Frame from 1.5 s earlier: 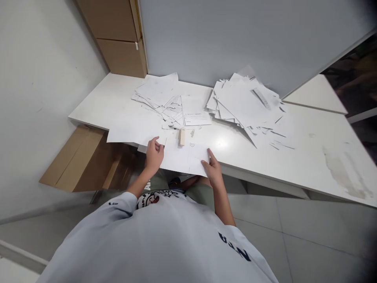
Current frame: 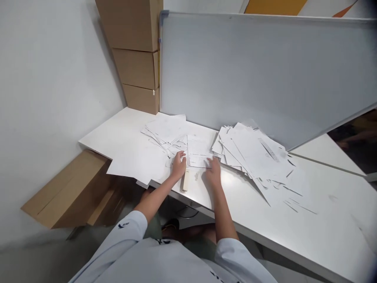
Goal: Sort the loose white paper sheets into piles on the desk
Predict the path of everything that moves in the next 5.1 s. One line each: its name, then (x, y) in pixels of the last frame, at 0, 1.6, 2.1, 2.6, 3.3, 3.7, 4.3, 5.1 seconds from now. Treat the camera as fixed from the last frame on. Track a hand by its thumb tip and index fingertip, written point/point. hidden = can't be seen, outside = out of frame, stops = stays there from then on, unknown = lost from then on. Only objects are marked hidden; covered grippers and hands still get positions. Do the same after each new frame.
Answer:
white sheets with printed lines: (200, 151) (202, 165) (238, 207) (290, 256) (249, 242) (227, 224) (234, 219) (234, 208)
white sheet with title and emblem: hidden hidden (241, 204) (285, 253) (254, 243) (232, 226) (242, 224) (244, 212)
left hand: (185, 160)/(185, 154) (196, 163)/(196, 155) (218, 171)/(216, 164) (257, 229)/(252, 224) (222, 197)/(215, 194) (208, 189)/(199, 180) (211, 189)/(205, 179) (213, 186)/(211, 171)
right hand: (212, 171)/(211, 159) (209, 168)/(209, 175) (277, 206)/(262, 197) (322, 253)/(299, 238) (304, 253)/(276, 236) (252, 232)/(254, 229) (269, 231)/(275, 236) (273, 219)/(277, 220)

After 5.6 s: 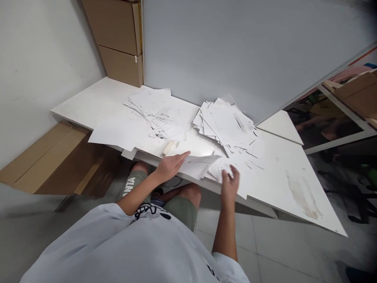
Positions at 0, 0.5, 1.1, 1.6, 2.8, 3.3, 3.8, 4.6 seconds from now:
white sheets with printed lines: (196, 165) (200, 159) (178, 180) (163, 172) (180, 177) (198, 151) (216, 127) hidden
blank white paper sheets: (115, 130) (115, 130) (115, 130) (115, 130) (115, 130) (115, 130) (112, 137) (109, 143)
left hand: (182, 161)/(188, 155) (177, 157)/(175, 143) (159, 172)/(162, 170) (146, 162)/(147, 151) (151, 151)/(160, 147) (136, 188)/(141, 180) (109, 149)/(114, 150) (105, 154)/(107, 163)
right hand: (223, 171)/(230, 166) (212, 160)/(218, 158) (194, 188)/(195, 187) (180, 180)/(181, 176) (197, 190)/(198, 188) unknown

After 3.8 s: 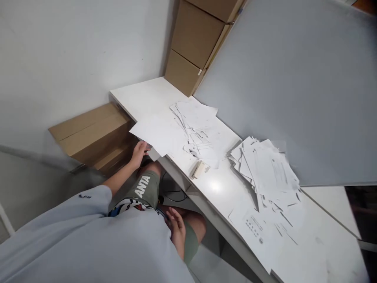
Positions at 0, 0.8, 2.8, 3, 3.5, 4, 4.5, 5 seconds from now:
blank white paper sheets: (154, 132) (149, 137) (168, 154) (191, 172) (204, 185) (216, 211) (250, 202) (236, 225)
left hand: (146, 142)/(148, 144) (142, 145)/(140, 154) (152, 160)/(152, 161) (169, 171)/(165, 173) (181, 186)/(176, 186) (191, 184)/(193, 170) (228, 193)/(225, 187) (210, 204)/(202, 204)
right hand: (176, 220)/(175, 212) (163, 159)/(167, 149) (191, 197)/(176, 171) (198, 197)/(185, 175) (207, 205)/(203, 190) (234, 222)/(230, 215) (250, 213)/(250, 210) (240, 232)/(239, 223)

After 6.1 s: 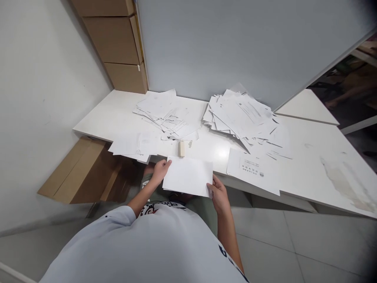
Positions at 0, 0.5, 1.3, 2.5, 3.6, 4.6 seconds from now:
blank white paper sheets: (188, 176) (188, 172) (188, 163) (188, 164) (190, 165) (240, 119)
left hand: (172, 160)/(164, 168) (169, 157)/(164, 165) (190, 156)/(194, 149) (187, 158)/(192, 153) (191, 160)/(194, 153) (133, 151)/(131, 153)
right hand: (207, 183)/(208, 171) (208, 176)/(211, 165) (206, 170)/(205, 162) (205, 172)/(207, 162) (205, 174)/(208, 163) unknown

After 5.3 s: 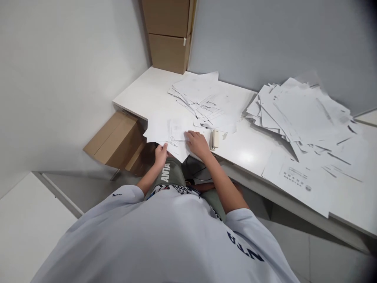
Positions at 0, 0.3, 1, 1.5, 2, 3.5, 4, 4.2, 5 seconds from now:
white sheets with faint print: (169, 131) (172, 131) (174, 144) (192, 149) (205, 167) (217, 161) (220, 164) (221, 162) (223, 152)
left hand: (168, 141)/(167, 148) (163, 139)/(162, 146) (154, 138)/(162, 138) (175, 142)/(174, 144) (184, 150)/(188, 155) (200, 148)/(196, 148) (207, 146)/(201, 138) (207, 144)/(202, 140) (205, 134)/(202, 130)
right hand: (188, 141)/(185, 132) (194, 142)/(190, 137) (191, 165)/(189, 156) (213, 161)/(223, 150) (224, 181)/(230, 172) (237, 176)/(238, 171) (241, 172)/(239, 168) (243, 170)/(241, 165) (243, 158)/(241, 154)

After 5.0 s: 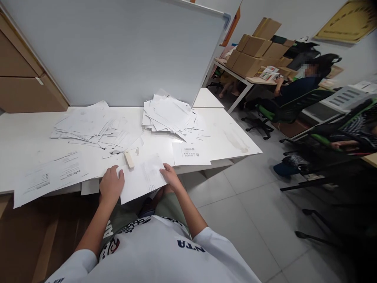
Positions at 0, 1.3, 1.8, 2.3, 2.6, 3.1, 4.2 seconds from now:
white sheet with title and emblem: (191, 154) (191, 154) (191, 154) (185, 165) (175, 169) (171, 181) (179, 171)
white sheets with faint print: (142, 178) (145, 166) (175, 119) (170, 122) stops
white printed form sheet: (50, 178) (50, 178) (50, 178) (57, 191) (54, 187) (38, 184) (174, 166)
left hand: (121, 170)/(118, 167) (136, 167)/(138, 159) (141, 171)/(143, 161) (65, 201)/(68, 189) (56, 195)/(60, 197) (51, 182)/(49, 184) (189, 180)/(188, 176)
right hand: (160, 170)/(158, 167) (163, 161)/(161, 157) (187, 124)/(189, 121) (189, 181)/(186, 169) (187, 179)/(182, 172) (186, 185)/(183, 174) (187, 173)/(178, 166)

